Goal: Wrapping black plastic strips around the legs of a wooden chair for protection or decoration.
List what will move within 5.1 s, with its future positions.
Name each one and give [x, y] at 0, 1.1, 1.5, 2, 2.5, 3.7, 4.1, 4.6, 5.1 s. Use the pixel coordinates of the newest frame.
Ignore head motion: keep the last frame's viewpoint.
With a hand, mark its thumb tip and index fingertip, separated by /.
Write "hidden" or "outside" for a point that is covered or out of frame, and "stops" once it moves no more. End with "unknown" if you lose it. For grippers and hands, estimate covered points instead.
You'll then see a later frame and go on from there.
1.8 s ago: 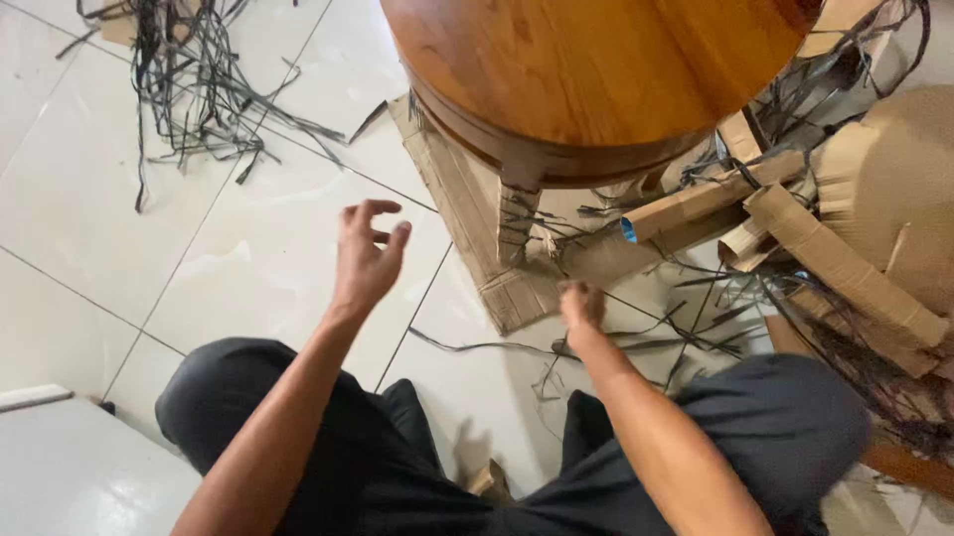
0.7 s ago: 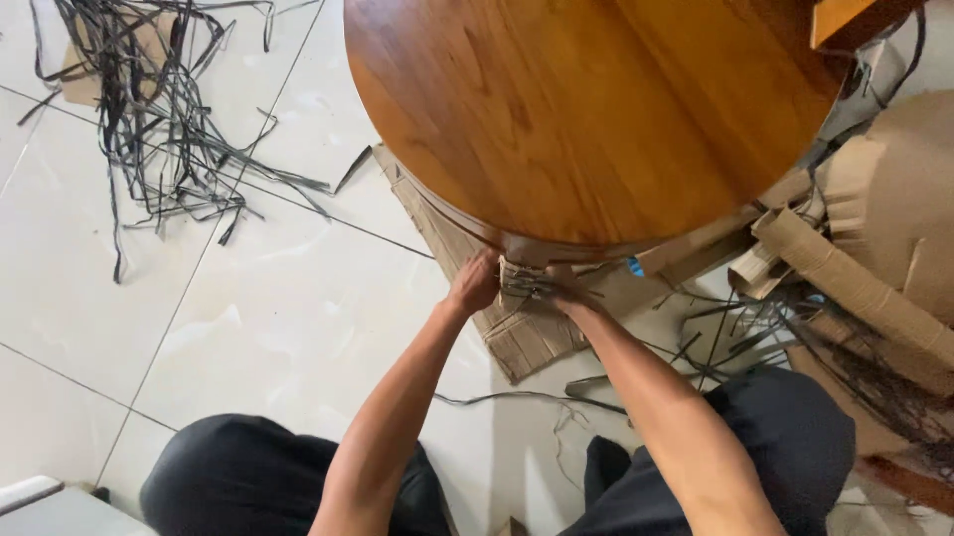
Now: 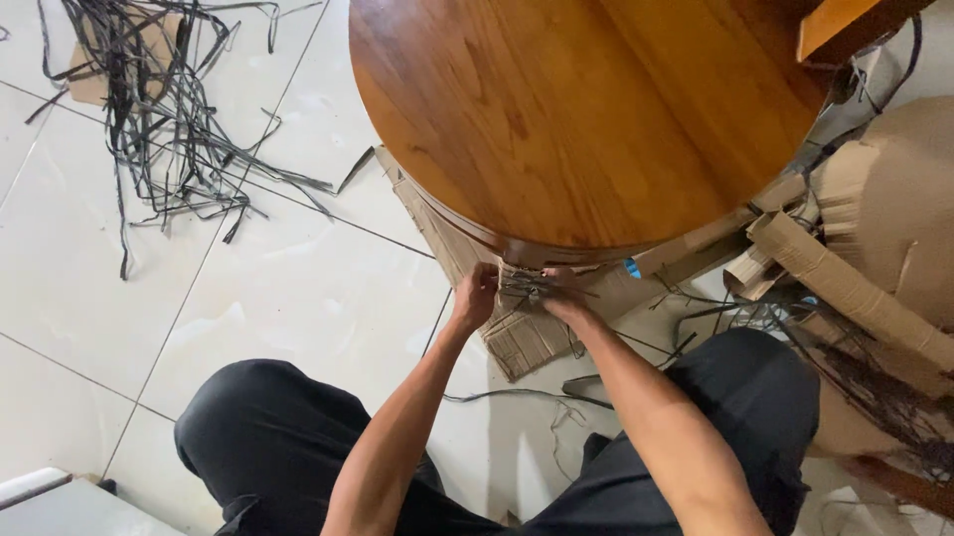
black plastic strip: [519, 292] [513, 295] [487, 298] [482, 303] [481, 305] [485, 305] [485, 306] [497, 307] [502, 317]
left hand: [496, 282]/[498, 273] [492, 292]/[492, 286] [453, 300]/[455, 305] [446, 310]/[444, 312] [445, 308]/[445, 310] [417, 309]/[429, 308] [434, 310]/[446, 317] [479, 324]/[486, 327] [500, 343]/[504, 343]
right hand: [528, 283]/[529, 290] [539, 295]/[540, 296] [529, 307]/[523, 305] [522, 307]/[523, 309] [521, 311]/[517, 313] [524, 318]/[520, 316] [522, 317]/[518, 315] [540, 311]/[542, 307] [509, 316]/[507, 318]

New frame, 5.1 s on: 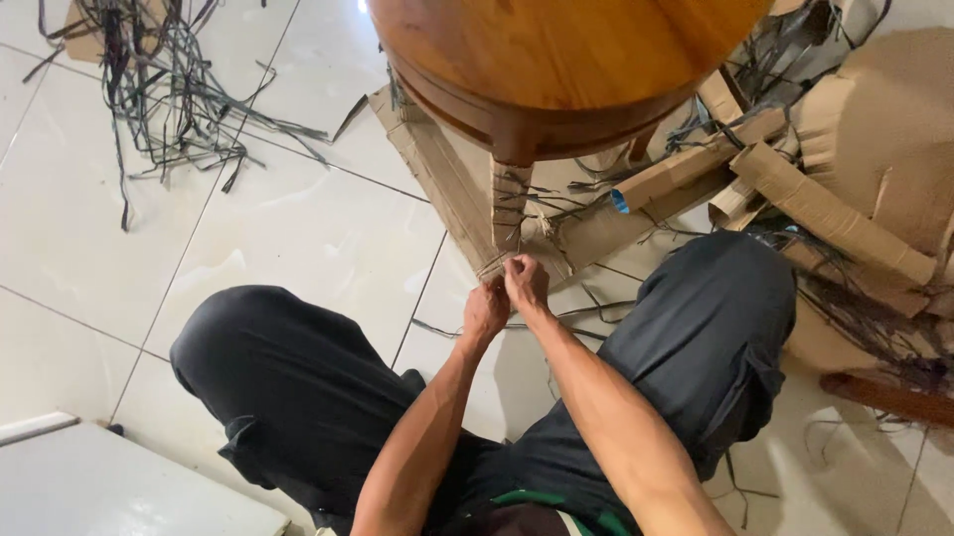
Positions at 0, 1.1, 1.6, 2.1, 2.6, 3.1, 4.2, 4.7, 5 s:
left hand: [503, 289]/[506, 291] [512, 252]/[511, 252] [504, 259]/[506, 261] [496, 253]/[497, 265] [502, 267]/[500, 278] [503, 267]/[500, 262] [504, 272]/[499, 275] [477, 263]/[484, 268] [470, 262]/[478, 264]
right hand: [511, 261]/[508, 267] [509, 262]/[511, 275] [524, 280]/[521, 288] [532, 279]/[535, 288] [526, 271]/[527, 272] [510, 259]/[511, 262] [536, 260]/[531, 264] [564, 267]/[562, 260] [516, 265]/[520, 278]

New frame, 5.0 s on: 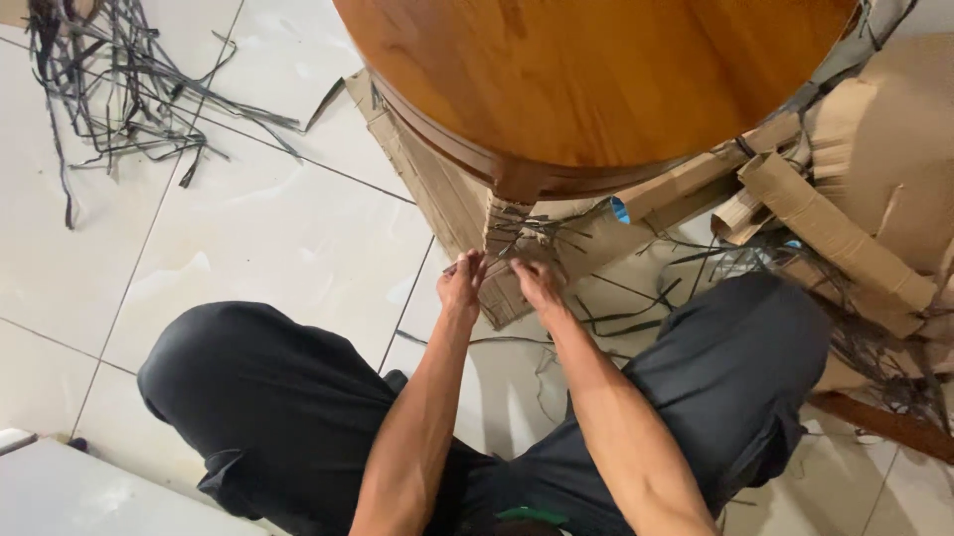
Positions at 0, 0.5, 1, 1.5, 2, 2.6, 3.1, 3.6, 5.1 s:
left hand: [461, 254]/[469, 255] [454, 254]/[454, 260] [496, 260]/[500, 267] [492, 264]/[492, 266] [489, 268]/[486, 269] [479, 256]/[481, 257] [491, 260]/[486, 257] stops
right hand: [512, 260]/[514, 272] [533, 261]/[544, 265] [543, 248]/[543, 250] [525, 249]/[541, 231] [513, 255]/[508, 255] [510, 254]/[510, 260] [510, 254]/[509, 258] [497, 264]/[497, 273] [498, 255]/[499, 267]

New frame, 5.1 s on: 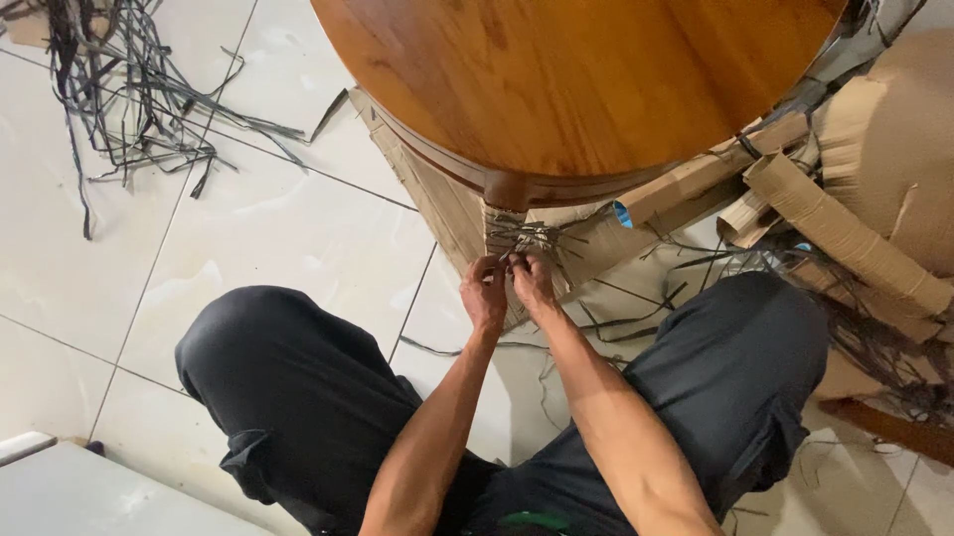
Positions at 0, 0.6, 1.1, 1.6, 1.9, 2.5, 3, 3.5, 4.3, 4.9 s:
small knife: hidden hidden hidden hidden hidden hidden hidden [775, 261] [723, 173] [594, 290]
left hand: [505, 265]/[502, 262] [485, 266]/[485, 262] [517, 304]/[511, 297] [623, 391]/[609, 375] [639, 419]/[625, 403] [501, 388]/[494, 379] [472, 414]/[467, 405] [525, 376]/[518, 371] [545, 352]/[544, 346] [562, 309]/[578, 319]
right hand: [514, 260]/[515, 272] [533, 256]/[538, 265] [547, 265]/[553, 268] [474, 277]/[481, 270] [660, 301]/[656, 286] [678, 280]/[680, 271] [645, 285]/[649, 259] [777, 261]/[783, 248] [738, 196]/[727, 214] [625, 302]/[627, 301]

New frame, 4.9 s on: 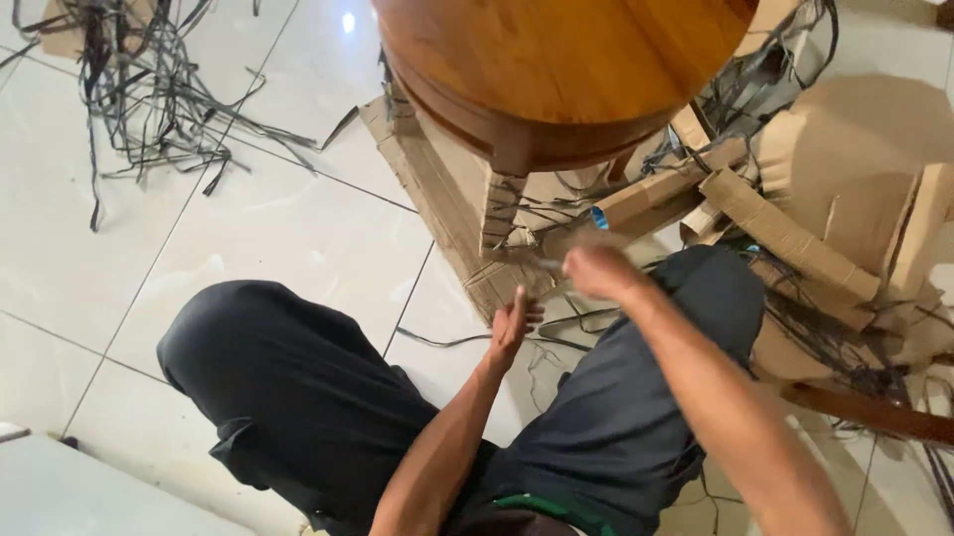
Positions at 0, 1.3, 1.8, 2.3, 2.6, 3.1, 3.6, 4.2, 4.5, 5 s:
round wooden chair: [563, 63] outside outside outside outside outside outside outside outside outside
flat cardboard sheet: [522, 211] [533, 199] [546, 202] [527, 200] [526, 192] [529, 203] [505, 204] [515, 171] stops
left hand: [520, 286]/[537, 302] [496, 77]/[409, 79] [484, 73]/[400, 54] outside [406, 38]/[339, 17] [405, 48]/[400, 60] [396, 24]/[382, 47] outside outside/[363, 10] [391, 130]/[387, 133]
right hand: [576, 274]/[579, 276] outside outside outside outside [675, 48]/[710, 18] [631, 63]/[695, 26] outside [582, 10]/outside [602, 251]/[598, 243]

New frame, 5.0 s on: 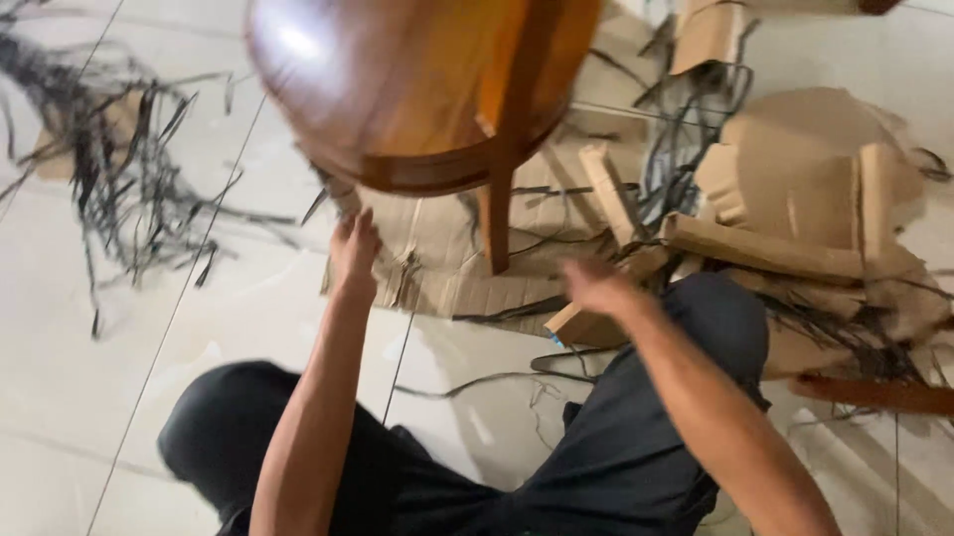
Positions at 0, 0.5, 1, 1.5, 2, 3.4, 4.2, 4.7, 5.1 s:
round wooden chair: [425, 74] [425, 74] [425, 74] [425, 74] [425, 74] [419, 43] [406, 44] stops
long folded cardboard sleeve: [763, 249] [763, 249] [763, 249] [765, 256] [652, 221] [507, 266] [461, 255] [445, 261] [433, 315]
small knife: hidden hidden [426, 256] [514, 265] [539, 371] stops
left hand: [366, 212]/[364, 214] [445, 298]/[451, 302] [625, 312]/[623, 297] [681, 258]/[673, 250] [602, 241]/[596, 247] [409, 160]/[396, 160] [451, 238]/[423, 195] [465, 262]/[447, 213] [462, 253]/[441, 247]
right hand: [575, 293]/[572, 286] [496, 290]/[480, 293] [596, 271]/[586, 260] [674, 250]/[670, 235] [637, 234]/[647, 170] [508, 270]/[507, 241] [444, 272]/[448, 246] [433, 269]/[448, 268] [460, 292]/[447, 273]

